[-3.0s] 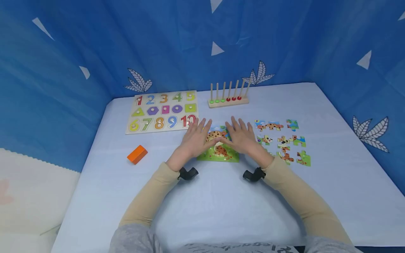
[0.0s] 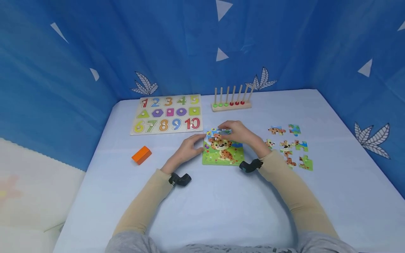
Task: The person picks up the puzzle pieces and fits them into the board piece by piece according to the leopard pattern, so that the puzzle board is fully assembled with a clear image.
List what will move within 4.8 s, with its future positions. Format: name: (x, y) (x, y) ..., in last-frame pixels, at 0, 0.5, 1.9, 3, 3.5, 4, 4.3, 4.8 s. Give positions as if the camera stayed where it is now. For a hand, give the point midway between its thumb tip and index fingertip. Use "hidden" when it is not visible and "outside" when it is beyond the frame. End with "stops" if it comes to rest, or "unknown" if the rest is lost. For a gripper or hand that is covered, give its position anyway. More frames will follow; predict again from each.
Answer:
puzzle piece with spotted leopard forehead: (277, 131) (277, 131) (277, 131) (276, 130) (264, 122) (223, 134) stops
right hand: (219, 133) (214, 136) (212, 136) (280, 129) (268, 123) (226, 133) (224, 136) (218, 136)

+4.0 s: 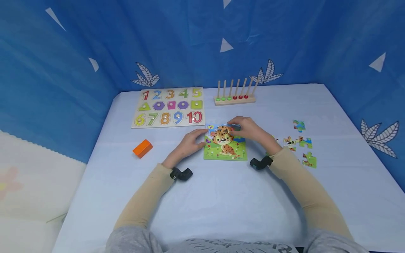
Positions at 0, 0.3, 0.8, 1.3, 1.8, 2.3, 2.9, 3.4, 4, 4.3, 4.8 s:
puzzle corner piece with sky and tree: (299, 126) (299, 126) (299, 126) (299, 126) (299, 126) (299, 126) (300, 125) (300, 126) (254, 126) (239, 132) (238, 131)
right hand: (229, 129) (227, 131) (220, 131) (218, 132) (219, 127) (282, 110) (302, 126) (303, 128) (256, 127) (238, 133) (234, 132)

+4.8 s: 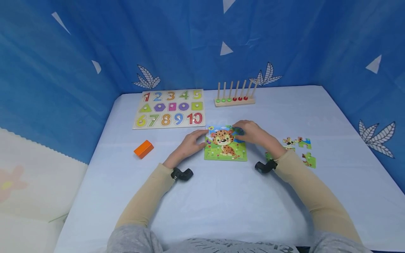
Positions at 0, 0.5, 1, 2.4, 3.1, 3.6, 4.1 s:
puzzle piece with flowers and leopard cheek: (271, 140) (271, 140) (271, 140) (216, 139) stops
right hand: (234, 133) (234, 134) (265, 132) (215, 141) (209, 140) (245, 127) (293, 140)

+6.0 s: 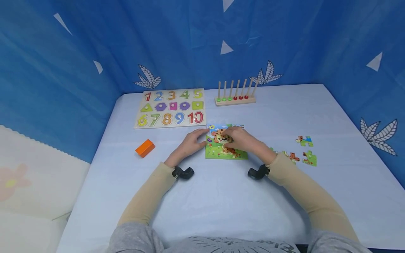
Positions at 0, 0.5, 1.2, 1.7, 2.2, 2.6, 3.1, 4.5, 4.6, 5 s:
puzzle edge piece with pond and grass: (306, 141) (306, 141) (306, 141) (306, 141) (304, 139) (279, 128) (239, 139) stops
right hand: (223, 141) (264, 126) (314, 134) (312, 141) (311, 139) (285, 129) (243, 139) (270, 145) (272, 149) (273, 155)

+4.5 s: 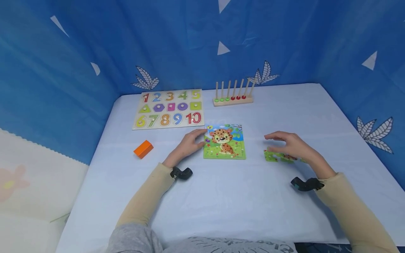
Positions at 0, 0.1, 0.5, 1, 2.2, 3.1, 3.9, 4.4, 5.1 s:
green grass puzzle corner piece: (271, 155) (271, 155) (271, 154) (246, 146) (212, 149) stops
puzzle piece with leopard legs: (288, 158) (288, 158) (288, 158) (288, 158) (288, 158) (288, 158) (286, 154) (248, 146) (227, 149)
right hand: (268, 145) (270, 148) (271, 155) (248, 146) (208, 149) (264, 144) (291, 156) (251, 146) (225, 149)

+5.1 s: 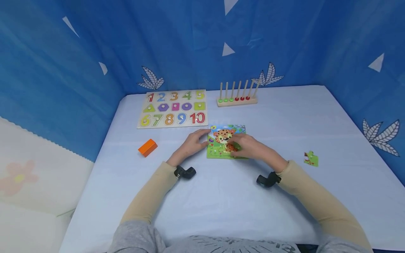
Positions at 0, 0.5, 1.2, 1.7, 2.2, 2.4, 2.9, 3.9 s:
green puzzle corner piece with leopard tail: (311, 159) (311, 159) (311, 159) (311, 157) (294, 151) (263, 148) (242, 149) (240, 152)
right hand: (229, 149) (220, 151) (295, 147) (312, 158) (293, 150) (263, 148) (237, 151) unknown

